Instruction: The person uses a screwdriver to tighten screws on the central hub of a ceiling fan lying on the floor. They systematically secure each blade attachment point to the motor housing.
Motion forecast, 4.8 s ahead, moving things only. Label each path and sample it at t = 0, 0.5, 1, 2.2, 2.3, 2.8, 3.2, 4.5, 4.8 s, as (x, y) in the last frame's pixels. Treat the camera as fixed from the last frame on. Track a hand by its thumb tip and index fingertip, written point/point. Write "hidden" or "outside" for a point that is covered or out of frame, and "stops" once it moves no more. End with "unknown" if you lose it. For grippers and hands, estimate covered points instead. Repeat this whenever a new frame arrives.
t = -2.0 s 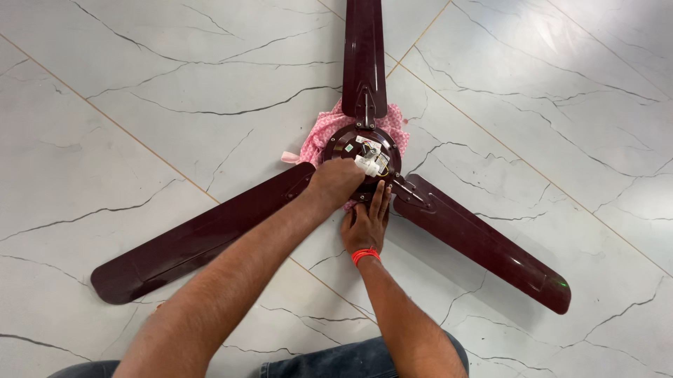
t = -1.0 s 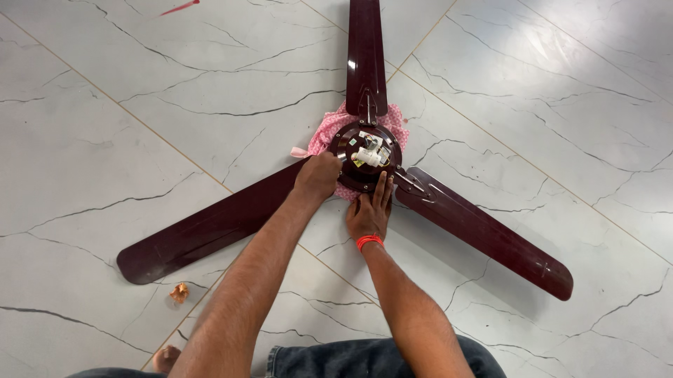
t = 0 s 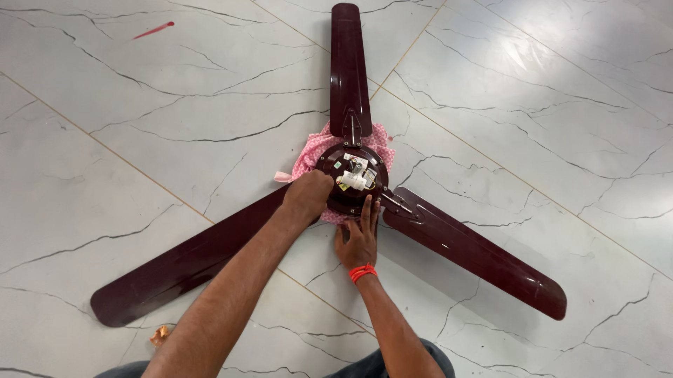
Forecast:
screwdriver with clear handle and red cap: hidden hidden (333, 195) (376, 194) (376, 194) (382, 193) (377, 197) hidden (364, 203)
left hand: (319, 192)/(325, 190) (317, 196)/(319, 196) (328, 199)/(331, 185) (342, 237)/(315, 208) (341, 235)/(319, 206) (339, 230)/(318, 201) (340, 232)/(320, 203) stops
right hand: (340, 226)/(345, 224) (342, 210)/(347, 216) (332, 208)/(344, 204) (358, 198)/(397, 181) (360, 197)/(395, 182) (369, 197)/(397, 177) (366, 202)/(387, 182) (363, 203)/(369, 204) (369, 202)/(371, 191)

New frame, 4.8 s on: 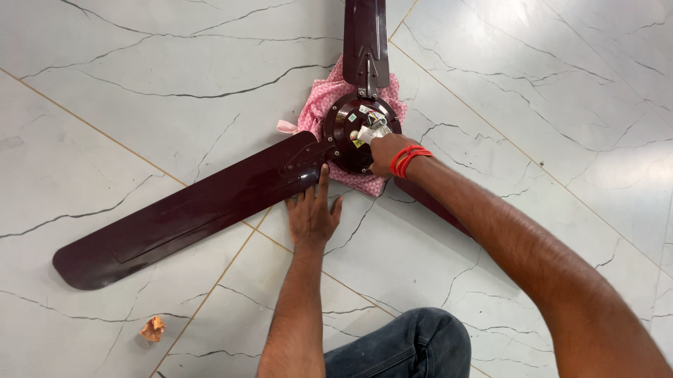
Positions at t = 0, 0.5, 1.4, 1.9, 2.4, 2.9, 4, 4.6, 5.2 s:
screwdriver with clear handle and red cap: (372, 166) (373, 164) (347, 133) (344, 133) hidden hidden hidden hidden (346, 131)
right hand: (379, 165)/(381, 154) (390, 163)/(392, 161) (354, 137)/(362, 133) (359, 130)/(363, 129) (345, 126)/(355, 123) (339, 134)/(345, 130) (348, 133)/(352, 133) (338, 134)/(349, 128) (345, 133)/(341, 126)

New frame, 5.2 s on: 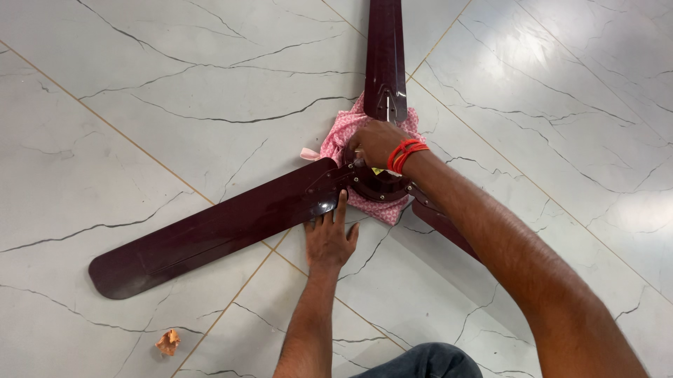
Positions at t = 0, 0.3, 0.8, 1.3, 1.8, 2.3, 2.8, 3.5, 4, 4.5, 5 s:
screwdriver with clear handle and red cap: (359, 159) (357, 159) hidden hidden hidden hidden (359, 152) (358, 143) stops
right hand: (358, 161)/(355, 153) (355, 154)/(372, 154) (359, 156)/(357, 152) (359, 150)/(362, 151) (359, 160)/(358, 154) (353, 148)/(357, 146) (365, 144)/(362, 139) (347, 146)/(356, 127) (344, 149)/(354, 131) (353, 156)/(355, 125) (349, 152)/(358, 128)

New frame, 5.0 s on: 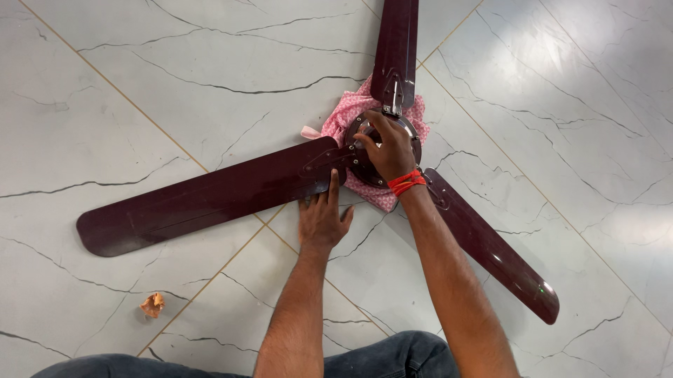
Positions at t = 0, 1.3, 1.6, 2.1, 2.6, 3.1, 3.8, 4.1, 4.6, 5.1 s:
screwdriver with clear handle and red cap: (366, 130) hidden hidden hidden hidden hidden (361, 148) stops
right hand: (354, 136)/(365, 112) (373, 143)/(379, 146) (367, 149)/(374, 147) (366, 146)/(372, 144) (364, 146)/(375, 142) (367, 135)/(368, 133) (365, 145)/(382, 142) (366, 148)/(366, 147) (368, 151)/(378, 147) (361, 136)/(363, 136)

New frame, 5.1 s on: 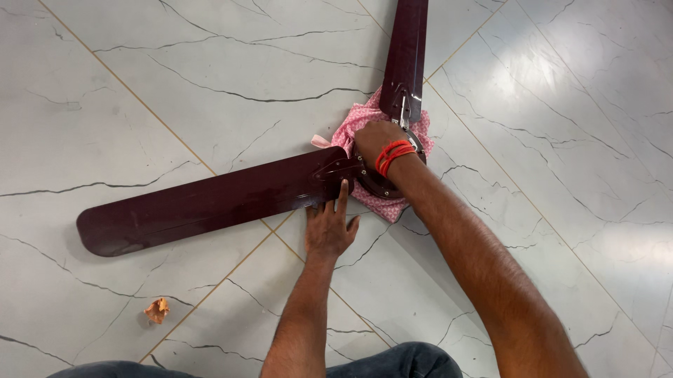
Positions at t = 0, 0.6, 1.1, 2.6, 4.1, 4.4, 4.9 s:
right hand: (367, 145)/(369, 145) (370, 159)/(383, 148) (379, 157)/(378, 148) (373, 157)/(378, 153) (375, 156)/(390, 143) (383, 157)/(388, 156) (372, 160)/(383, 156)

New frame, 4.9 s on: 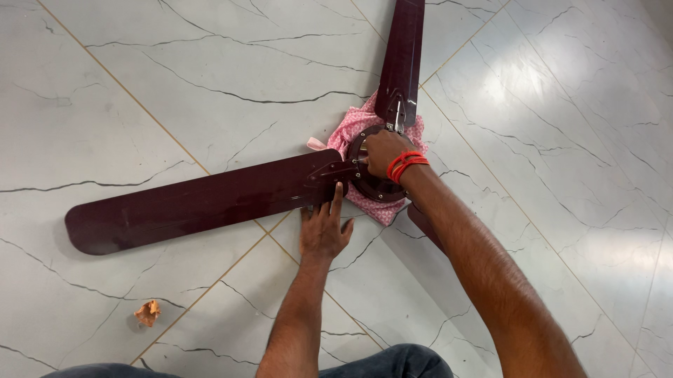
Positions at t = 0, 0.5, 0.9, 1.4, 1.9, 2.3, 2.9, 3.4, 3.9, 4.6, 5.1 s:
screwdriver with clear handle and red cap: (363, 160) (361, 161) (365, 161) (360, 161) (362, 160) (363, 160) hidden hidden (359, 164) (371, 179) (380, 190)
right hand: (368, 164)/(378, 160) (369, 157)/(380, 154) (373, 167)/(380, 159) (366, 162)/(376, 160) (363, 154)/(369, 152) (365, 162)/(374, 161) (364, 159)/(372, 172) (363, 168)/(365, 162) (372, 167)/(375, 165) (368, 164)/(369, 163) (373, 194)/(380, 187)

